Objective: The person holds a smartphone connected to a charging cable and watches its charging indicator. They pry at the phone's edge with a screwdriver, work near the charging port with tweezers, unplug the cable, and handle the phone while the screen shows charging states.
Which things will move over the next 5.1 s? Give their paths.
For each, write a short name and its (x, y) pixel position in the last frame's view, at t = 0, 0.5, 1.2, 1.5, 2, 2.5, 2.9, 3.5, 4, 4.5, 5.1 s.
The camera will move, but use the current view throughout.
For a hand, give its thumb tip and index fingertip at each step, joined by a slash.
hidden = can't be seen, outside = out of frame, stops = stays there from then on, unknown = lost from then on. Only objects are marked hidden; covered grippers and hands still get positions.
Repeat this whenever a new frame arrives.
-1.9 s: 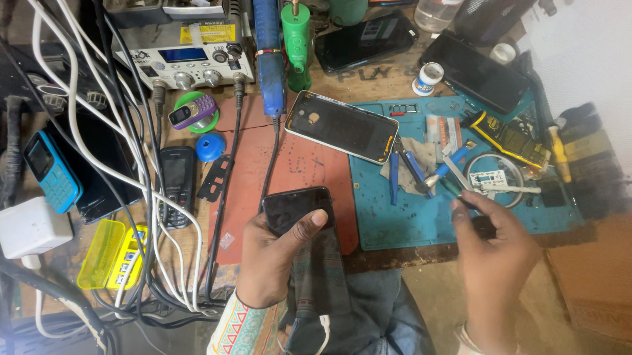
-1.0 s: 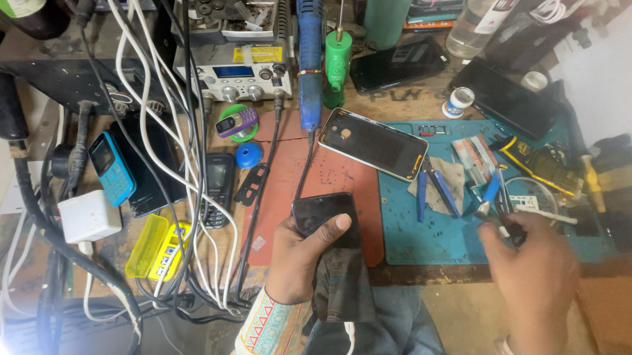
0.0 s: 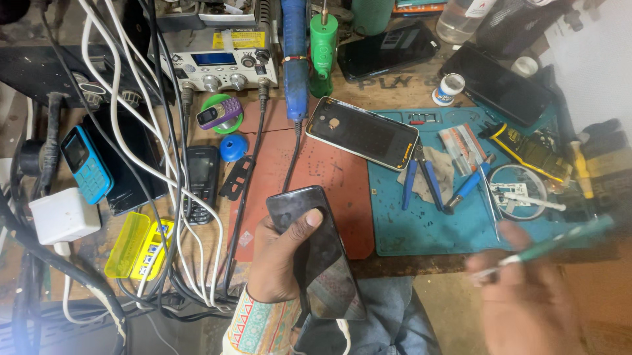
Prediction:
black smartphone with orange battery: (317, 253) (323, 256) (322, 254) (321, 253) (321, 252) (324, 248) (322, 240) (319, 242) (317, 241) (313, 241) (310, 241)
green precision screwdriver: (548, 247) (420, 273) (424, 268) (424, 264) (424, 262) (422, 244) (414, 229) (414, 233) (409, 232) (405, 233) (400, 234)
white charging cable: (343, 327) (350, 331) (353, 328) (353, 327) (353, 326) (354, 320) (346, 311) (343, 314) (342, 313) (339, 314) (337, 315)
left hand: (313, 216)/(315, 207) (312, 219)/(316, 213) (316, 217)/(318, 208) (317, 217)/(317, 206) (318, 215)/(317, 205) (326, 212)/(326, 205) (330, 201)/(331, 199) (328, 205)/(327, 203) (325, 206)/(324, 203) (320, 206)/(319, 205) (316, 206)/(314, 202)
right hand: (505, 268)/(497, 239) (370, 261)/(387, 249) (366, 259)/(391, 250) (365, 256)/(389, 248) (366, 255)/(392, 245) (374, 246)/(393, 236) (371, 232)/(388, 223) (371, 236)/(387, 227) (368, 235)/(383, 226) (363, 235)/(378, 227) (359, 236)/(376, 227)

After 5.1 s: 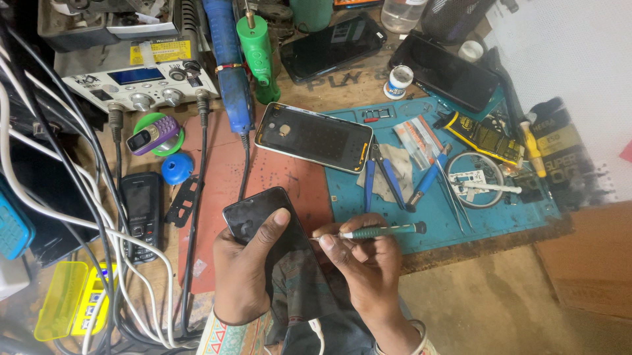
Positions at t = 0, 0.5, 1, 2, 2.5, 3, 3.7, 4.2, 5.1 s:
green precision screwdriver: (371, 233) (371, 233) (371, 232) (370, 232) (370, 232) (370, 232) (370, 231) (370, 231) (413, 263)
right hand: (331, 241)/(346, 229) (331, 241)/(345, 229) (331, 240)/(345, 229) (330, 240)/(344, 228) (331, 241)/(343, 229) (331, 241)/(343, 229) (330, 240)/(344, 228) (329, 241)/(343, 229) (366, 259)/(369, 253)

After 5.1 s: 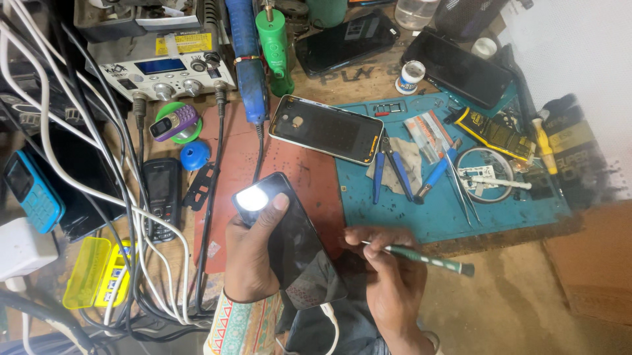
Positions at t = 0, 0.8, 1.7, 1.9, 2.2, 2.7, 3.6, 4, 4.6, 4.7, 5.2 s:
black smartphone with orange battery: (290, 241) (293, 249) (303, 238) (303, 239) (304, 240) (299, 239) (302, 237) stops
green precision screwdriver: (420, 257) (405, 278) (458, 275) (439, 270) (436, 264) (434, 266) (426, 168) stops
curved metal tweezers: (463, 189) (463, 189) (463, 189) (463, 189) (463, 189) (463, 189) (461, 181) (463, 181) (483, 173) (510, 176) (415, 279)
white charging cable: (328, 312) (326, 330) (320, 320) (319, 322) (319, 322) (317, 321) (320, 320) (320, 319) (323, 317) stops
left hand: (280, 200)/(280, 192) (237, 199)/(312, 171) (248, 206)/(323, 190) (247, 207)/(323, 191) (248, 207)/(325, 193) (244, 208)/(309, 191) (248, 203)/(313, 186) (249, 203)/(310, 186) (249, 203)/(312, 181) (249, 203)/(310, 181) (247, 203)/(319, 189)
right hand: (373, 252)/(376, 246) (346, 299)/(376, 291) (448, 282)/(425, 277) (443, 278)/(422, 271) (438, 281)/(417, 275) (408, 267)/(410, 250) (474, 188)/(480, 178) (468, 196)/(481, 186) (484, 187)/(498, 174) (498, 192)/(521, 172) (400, 280)/(405, 260)

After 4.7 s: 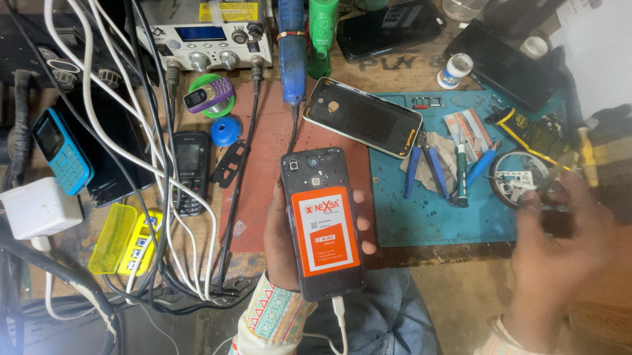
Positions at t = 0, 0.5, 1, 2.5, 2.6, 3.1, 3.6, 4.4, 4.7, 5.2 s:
curved metal tweezers: (545, 185) (441, 281) (429, 264) (425, 255) (427, 262) (421, 283) (423, 254) (419, 275) (420, 266) (408, 268)
white charging cable: (339, 307) (340, 308) (339, 310) (334, 315) (334, 312) (329, 303) (329, 311) (324, 307) (326, 307) (331, 306)
left hand: (271, 186)/(336, 170) (270, 187)/(344, 179) (277, 185)/(349, 188) (281, 185)/(350, 187) (280, 184)/(350, 186) (273, 182)/(330, 174) (281, 184)/(336, 181) stops
right hand: (527, 201)/(555, 183) (417, 280)/(426, 261) (406, 274)/(426, 249) (400, 271)/(423, 243) (399, 274)/(428, 249) (389, 281)/(430, 271) (392, 267)/(421, 242) (383, 275)/(423, 262) (385, 274)/(421, 255) (372, 274)/(409, 257)

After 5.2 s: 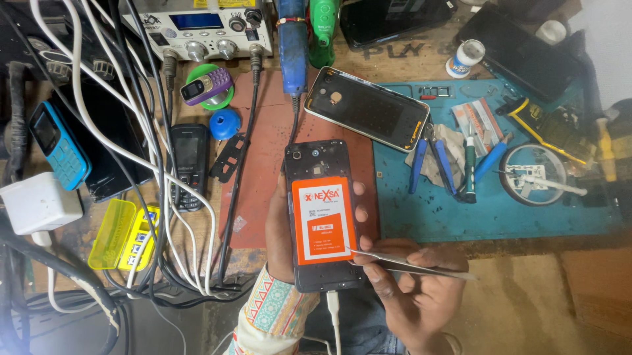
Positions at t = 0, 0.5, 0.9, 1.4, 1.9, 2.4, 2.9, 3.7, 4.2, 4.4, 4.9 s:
black smartphone with orange battery: (322, 216) (320, 215) (321, 215) (329, 222) (310, 224) (343, 208) (321, 206) (311, 192) (291, 187) stops
curved metal tweezers: (412, 265) (411, 287) (410, 289) (405, 288) (479, 259) (467, 253) (366, 201) (360, 205) stops
white charging cable: (333, 302) (330, 299) (329, 301) (334, 308) (320, 312) (364, 291) (352, 288) (372, 257) (371, 262) (354, 256) (348, 259)
left hand: (278, 176)/(341, 173) (278, 175)/(349, 179) (280, 174)/(343, 175) (283, 177)/(343, 177) (274, 179)/(335, 167) (324, 197)/(318, 169) (301, 198)/(288, 168) (312, 208)/(294, 172) (281, 197)/(268, 164) (283, 198)/(272, 163) (281, 203)/(264, 169)
right hand: (375, 269)/(414, 254) (368, 271)/(412, 267) (365, 275)/(411, 270) (367, 269)/(405, 277) (443, 255)/(453, 238) (442, 243)/(433, 236) (370, 237)/(390, 194) (361, 263)/(376, 245) (376, 271)/(368, 246) (361, 271)/(357, 249) (347, 277)/(355, 253)

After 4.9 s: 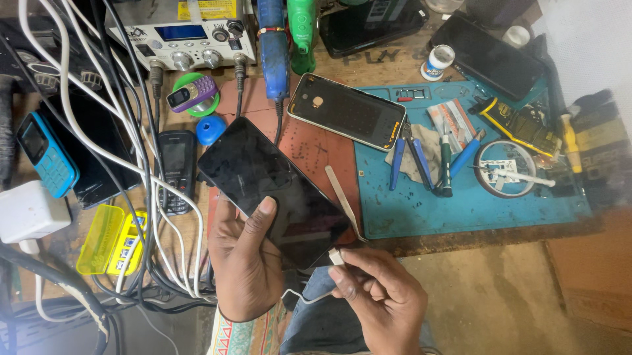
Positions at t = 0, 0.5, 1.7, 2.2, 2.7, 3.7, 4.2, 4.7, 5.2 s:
black smartphone with orange battery: (275, 192) (276, 189) (279, 189) (288, 200) (257, 220) (227, 200) (271, 202) (279, 203) (281, 202)
white charging cable: (337, 258) (335, 255) (308, 265) (306, 277) (282, 296) (256, 283) (295, 280) (304, 280) (306, 280)
left hand: (269, 204)/(252, 173) (279, 207)/(259, 168) (214, 188)/(246, 154) (202, 197)/(276, 167) (161, 223)/(243, 185) (152, 212)/(230, 173) (177, 205)/(260, 169) (186, 209)/(261, 168) (190, 208)/(263, 167)
right hand: (337, 276)/(344, 252) (335, 271)/(340, 249) (384, 242)/(392, 239) (391, 216)/(399, 223) (374, 220)/(382, 227) (359, 219)/(368, 226) (370, 220)/(379, 228) (375, 217)/(383, 228) (377, 218)/(386, 229)

